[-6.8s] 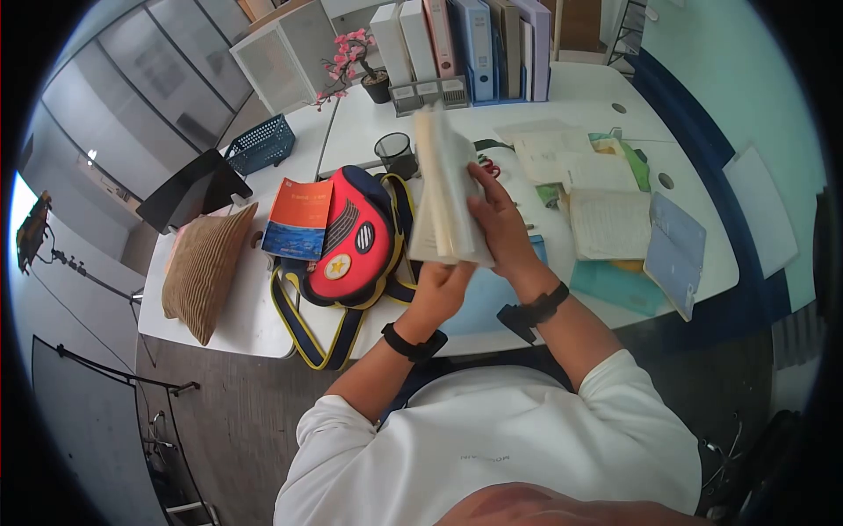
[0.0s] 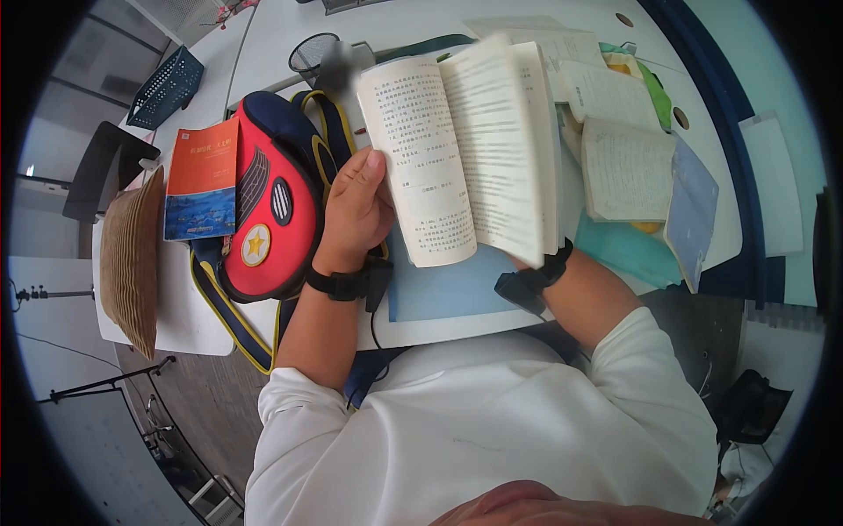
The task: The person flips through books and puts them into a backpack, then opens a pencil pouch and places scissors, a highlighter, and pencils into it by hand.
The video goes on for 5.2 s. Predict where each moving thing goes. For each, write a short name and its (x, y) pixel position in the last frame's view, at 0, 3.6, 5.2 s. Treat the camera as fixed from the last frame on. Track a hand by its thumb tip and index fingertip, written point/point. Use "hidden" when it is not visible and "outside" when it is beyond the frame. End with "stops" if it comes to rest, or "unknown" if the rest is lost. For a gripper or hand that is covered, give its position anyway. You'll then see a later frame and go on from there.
left hand: (371, 153)/(412, 142) (469, 262)/(492, 202) (551, 255)/(560, 196)

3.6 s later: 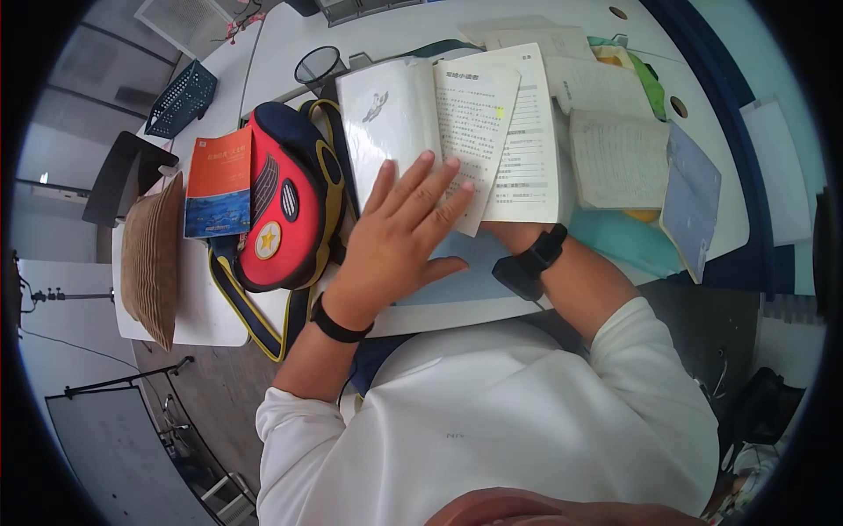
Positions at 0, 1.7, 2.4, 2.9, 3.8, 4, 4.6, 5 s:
plastic-covered paperback book: (445, 135) (443, 142) (436, 146) (435, 146) (447, 138) (444, 147) (434, 161) (443, 154)
left hand: (457, 248)/(473, 192) (532, 239)/(533, 181) (510, 226)/(524, 169) (520, 227)/(540, 172) (491, 214)/(484, 150) (401, 190)/(424, 155) (361, 196)/(380, 190) (370, 172)/(373, 122)

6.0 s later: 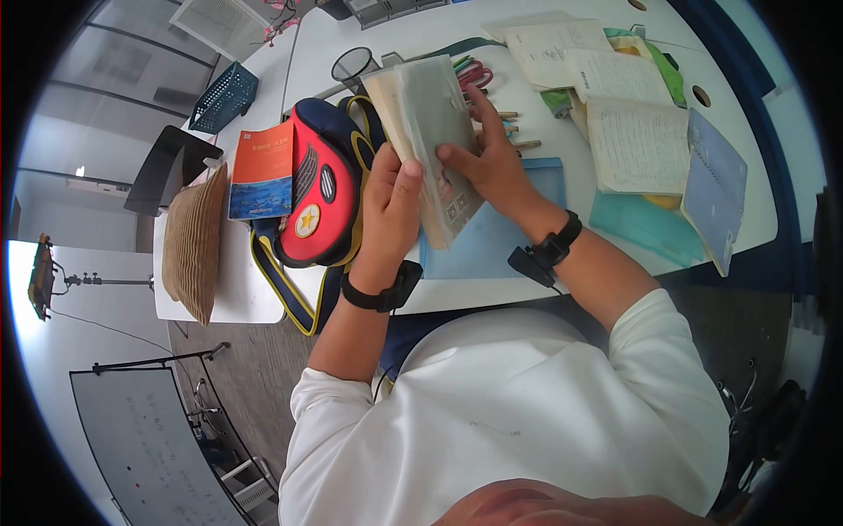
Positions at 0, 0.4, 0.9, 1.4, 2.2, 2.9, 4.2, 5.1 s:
plastic-covered paperback book: (428, 145) (422, 172) (439, 220) (436, 232) (464, 224) (479, 222) (480, 226) (484, 216)
left hand: (416, 158)/(424, 140) (401, 167)/(420, 175) (356, 225)/(377, 230) (379, 216)/(395, 224) (425, 204)/(440, 222) (421, 205)/(444, 213) (421, 204)/(446, 217) (461, 243)/(447, 206)
right hand: (439, 151)/(470, 94) (438, 172)/(428, 118) (522, 207)/(508, 193) (480, 256)/(471, 209) (490, 212)/(469, 209) (523, 204)/(506, 208) (529, 205)/(507, 210) (514, 231)/(503, 218)

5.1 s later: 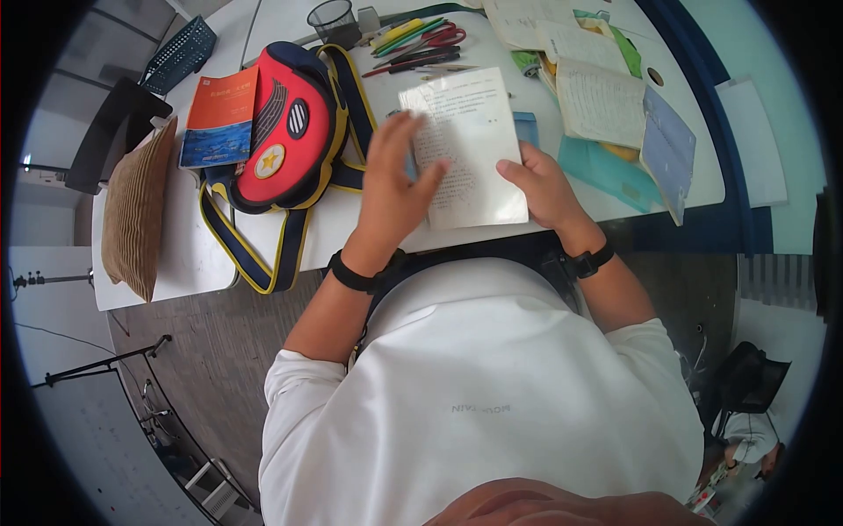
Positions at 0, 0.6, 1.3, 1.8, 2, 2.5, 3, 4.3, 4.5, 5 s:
plastic-covered paperback book: (466, 149) (467, 146) (457, 123) (428, 167) (427, 166) (428, 160) (428, 157) (433, 149) (437, 149) (449, 106)
left hand: (449, 169)/(436, 132) (429, 175)/(428, 150) (417, 165)/(405, 145) (404, 227)/(388, 174) (416, 236)/(407, 182) (419, 238)/(407, 192) (415, 233)/(405, 193) (401, 218)/(431, 183) (398, 204)/(425, 178) (387, 147)/(381, 115)
right hand: (498, 161)/(483, 154) (490, 167)/(489, 130) (482, 157)/(484, 144) (470, 177)/(483, 160) (474, 182)/(485, 144) (486, 212)/(493, 150) (485, 213)/(492, 150) (485, 212)/(490, 152) (487, 213)/(492, 152) (495, 148)/(507, 106)

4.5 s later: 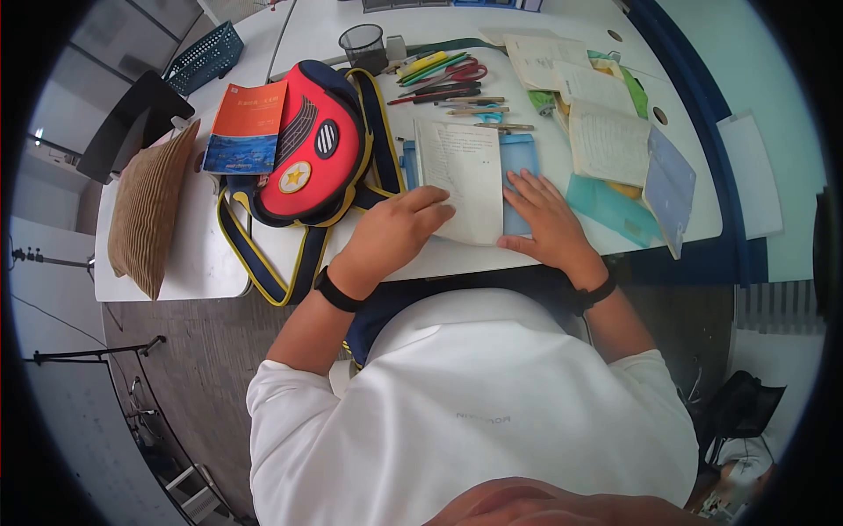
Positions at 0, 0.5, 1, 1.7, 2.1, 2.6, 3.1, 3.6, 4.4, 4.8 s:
plastic-covered paperback book: (460, 181) (482, 145) (472, 177) (440, 180) (444, 177) (445, 185) (447, 192) (486, 205) (494, 188) (358, 168)
red and navy backpack: (312, 147) (312, 147) (312, 147) (312, 147) (312, 147) (312, 147) (312, 147) (312, 147) (312, 145) (287, 147)
left hand: (419, 230)/(447, 208) (426, 178)/(423, 148) (431, 189)/(440, 168) (419, 201)/(422, 180) (430, 206)/(431, 181) (433, 207)/(433, 180) (437, 212)/(439, 184) (417, 221)/(436, 197) (303, 203)/(298, 183) (237, 133)/(236, 124)
right hand: (500, 243)/(508, 187) (518, 185)/(529, 147) (537, 152)/(497, 146) (512, 171)/(505, 152) (514, 162)/(504, 161) (498, 166)/(476, 166) (485, 176)/(471, 156) (548, 151)/(497, 168) (524, 179)/(510, 169) (398, 145)/(382, 136)

